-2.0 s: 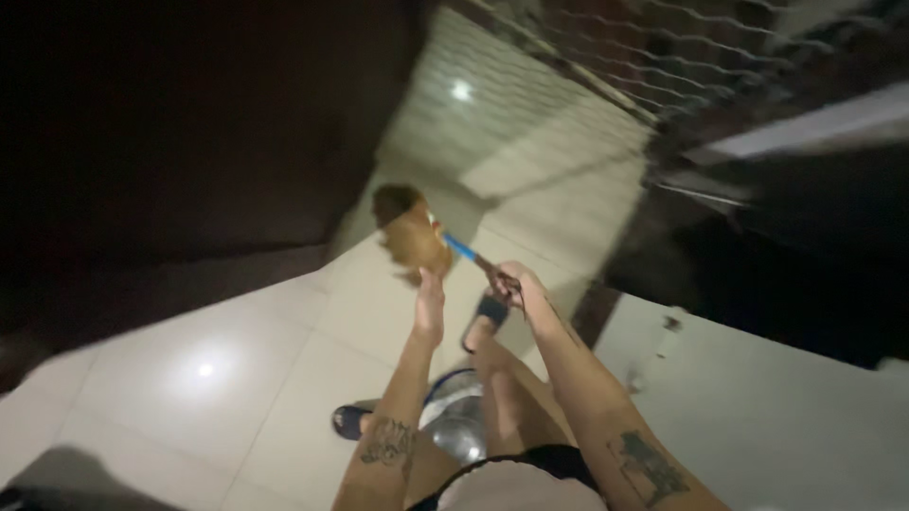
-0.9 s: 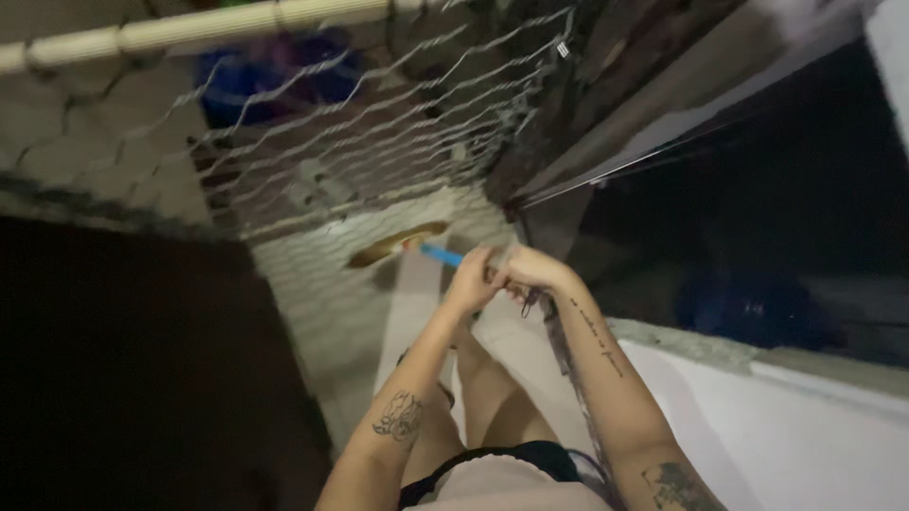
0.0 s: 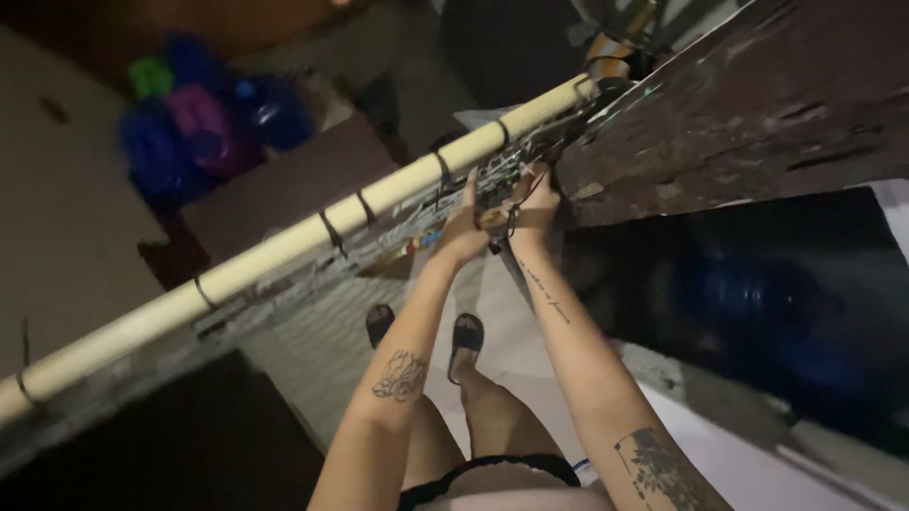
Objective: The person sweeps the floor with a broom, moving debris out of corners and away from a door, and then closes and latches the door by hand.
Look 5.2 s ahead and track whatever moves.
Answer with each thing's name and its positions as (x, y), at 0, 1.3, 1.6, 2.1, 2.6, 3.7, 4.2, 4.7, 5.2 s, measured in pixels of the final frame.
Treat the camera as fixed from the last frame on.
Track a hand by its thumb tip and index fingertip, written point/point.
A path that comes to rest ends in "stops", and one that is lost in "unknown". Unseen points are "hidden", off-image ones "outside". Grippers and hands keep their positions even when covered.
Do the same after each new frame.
straw broom with blue handle: (429, 240) hidden hidden (455, 272) hidden (473, 281) (436, 260) (432, 278) (467, 333)
wire mesh gate with cream pipe frame: (341, 263) (341, 263) (341, 263) (341, 263) (341, 263) (341, 263) (287, 251) (298, 216) (218, 134)
left hand: (491, 223)/(471, 165) (504, 245)/(509, 224) (500, 239)/(510, 222) (462, 261)/(453, 250) (468, 229)/(463, 206) (458, 262)/(466, 239) (425, 283)/(428, 243) (367, 257)/(387, 234) (359, 265)/(386, 249)
right hand: (529, 172)/(525, 173) (514, 202)/(537, 194) (510, 204)/(523, 191) (477, 250)/(488, 233) (461, 227)/(462, 215) (466, 250)/(458, 244) (450, 271)/(439, 271) (435, 302)/(428, 300) (437, 341)/(433, 344)

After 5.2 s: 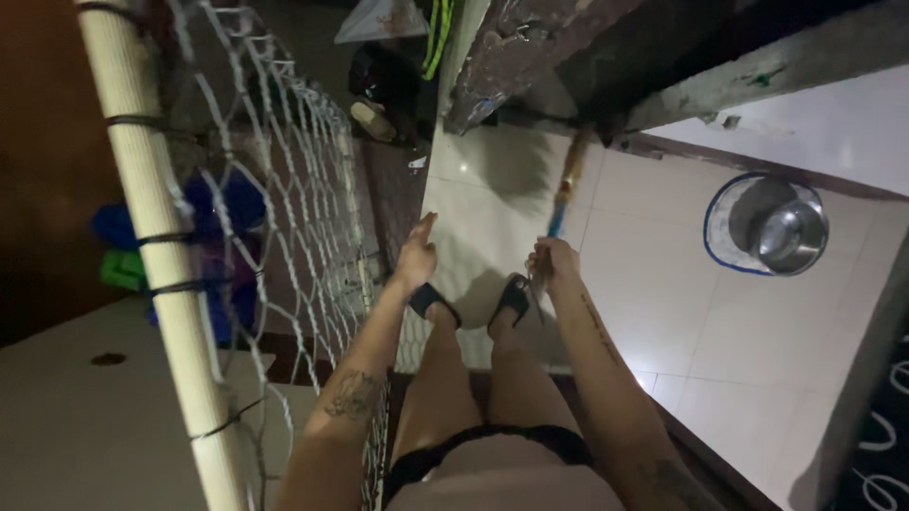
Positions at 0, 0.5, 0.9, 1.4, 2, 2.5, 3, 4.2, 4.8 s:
straw broom with blue handle: (558, 213) (437, 209) (371, 161) (389, 228) (357, 171) (377, 175) (399, 175) (398, 156) (555, 192)
left hand: (427, 249)/(433, 216) (399, 270)/(394, 252) (379, 262)/(369, 235) (374, 263)/(362, 236) (393, 248)/(385, 220) (395, 253)/(387, 236) (399, 253)/(392, 236) (397, 272)/(388, 250) (488, 243)/(483, 227)
right hand: (541, 241)/(541, 246) (429, 245)/(425, 249) (445, 237)/(454, 252) (426, 247)/(430, 254) (438, 249)/(437, 246) (430, 248)/(432, 245) (427, 236)/(425, 239) (429, 231)/(429, 230) (628, 286)/(621, 281)

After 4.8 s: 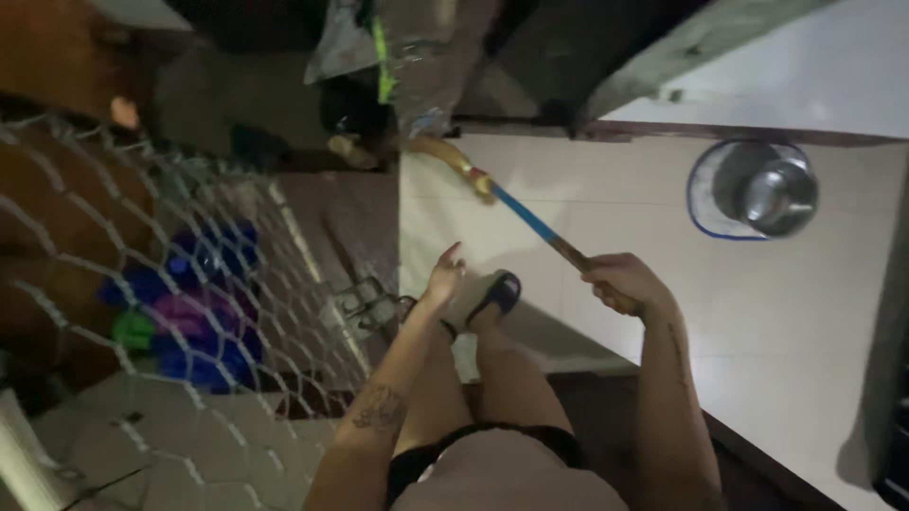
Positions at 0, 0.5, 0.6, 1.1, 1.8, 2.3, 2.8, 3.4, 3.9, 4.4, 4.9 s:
straw broom with blue handle: (500, 194) (683, 217) (663, 222) (367, 198) (543, 209) (716, 237) (727, 337) (582, 322) (417, 215) (558, 316) outside
left hand: (457, 254)/(451, 239) (499, 227)/(502, 229) (470, 225)/(475, 229) (352, 220)/(369, 223) (523, 192)/(524, 202) (652, 215)/(617, 204) (718, 252)/(697, 238) (694, 313)/(655, 302) (599, 293)/(570, 277) (709, 317)/(667, 309) (878, 267)/(835, 270)
right hand: (586, 276)/(582, 271) (683, 278)/(682, 285) (650, 255)/(646, 265) (438, 242)/(435, 249) (562, 243)/(557, 248) (704, 278)/(705, 268) (696, 364)/(690, 366) (556, 286)/(550, 284) (443, 200)/(444, 198) (565, 303)/(565, 299) (876, 330)/(890, 319)

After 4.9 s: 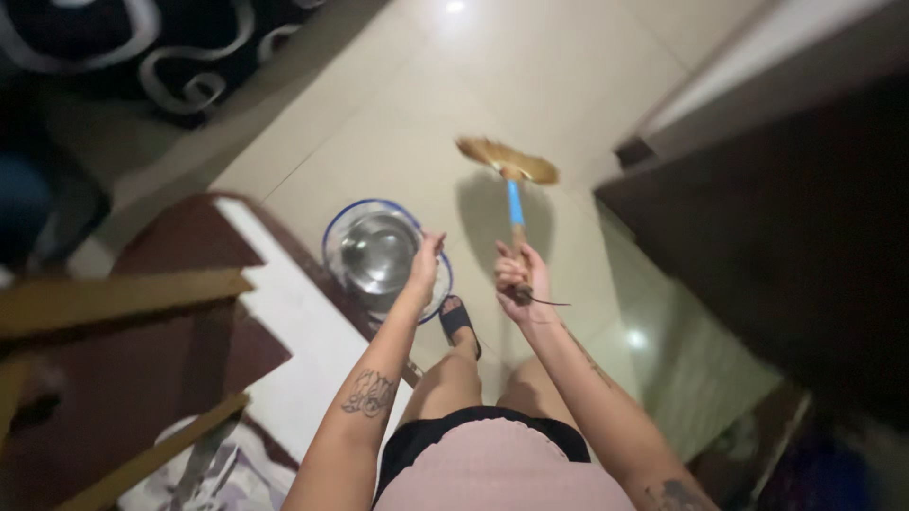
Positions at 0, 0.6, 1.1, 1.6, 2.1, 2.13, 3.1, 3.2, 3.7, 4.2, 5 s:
straw broom with blue handle: (513, 190) (277, 187) (360, 74) outside (586, 71) (590, 81) (672, 406) (690, 454) (744, 495) (567, 149) outside
left hand: (430, 235)/(445, 237) (319, 227)/(353, 222) (363, 118)/(373, 123) (385, 56)/(401, 61) (456, 63)/(474, 72) (460, 70)/(476, 77) (663, 359)/(650, 366) (677, 384)/(664, 393) (655, 323)/(648, 333) (505, 139)/(521, 147) outside/(399, 16)
right hand: (522, 247)/(505, 247) (356, 210)/(350, 221) (415, 80)/(411, 83) outside (600, 123)/(596, 117) (597, 132)/(595, 128) (669, 486)/(662, 473) outside (667, 435)/(663, 440) (561, 174)/(561, 177) (420, 21)/(424, 22)

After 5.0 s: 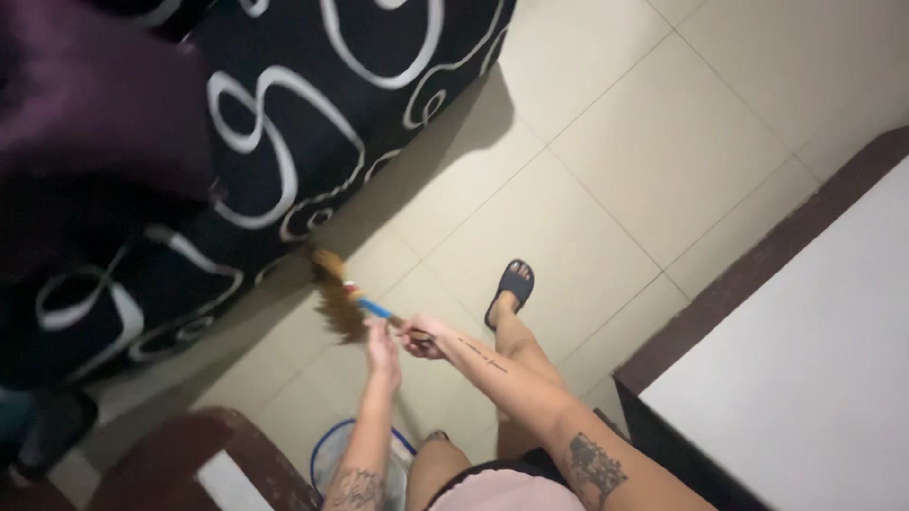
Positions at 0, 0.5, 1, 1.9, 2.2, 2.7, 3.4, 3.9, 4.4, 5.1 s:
straw broom with blue handle: (366, 305) (560, 116) (658, 170) (588, 391) (554, 510) outside outside outside outside outside
left hand: (372, 319)/(379, 311) (508, 156)/(514, 166) (569, 155)/(566, 171) (589, 339)/(583, 340) (574, 473)/(562, 465) outside outside outside outside outside
right hand: (399, 331)/(403, 333) (567, 170)/(573, 172) (649, 230)/(649, 231) (556, 420)/(555, 420) outside outside outside outside outside outside

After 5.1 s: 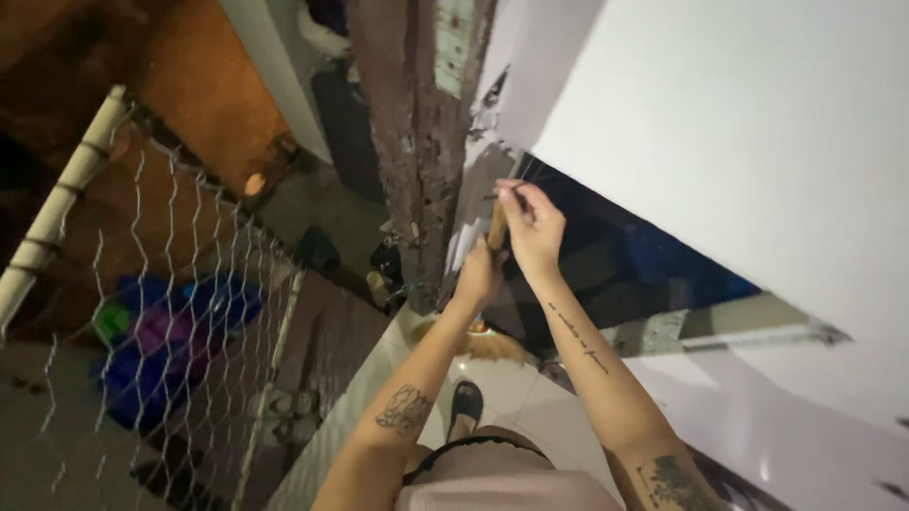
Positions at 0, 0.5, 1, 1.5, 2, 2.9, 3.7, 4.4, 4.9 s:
straw broom with blue handle: (480, 305) (353, 315) (244, 311) (283, 304) (273, 237) (317, 224) (353, 222) hidden hidden
wire mesh gate with cream pipe frame: (170, 341) (170, 341) (84, 394) (94, 347) (119, 329) (119, 329) (119, 329) (127, 322) (156, 300)
left hand: (505, 252)/(491, 239) (355, 285)/(340, 265) (192, 280)/(151, 280) (202, 271)/(148, 274) (303, 249)/(282, 233) (342, 151)/(337, 142) (368, 168)/(364, 158) (234, 213)/(212, 209) (231, 216)/(190, 217)
right hand: (501, 195)/(501, 187) (317, 249)/(325, 256) (202, 240)/(216, 253) (262, 221)/(270, 234) (270, 179)/(281, 176) (318, 46)/(333, 43) (349, 62)/(362, 60) (270, 216)/(267, 191) (305, 202)/(304, 194)

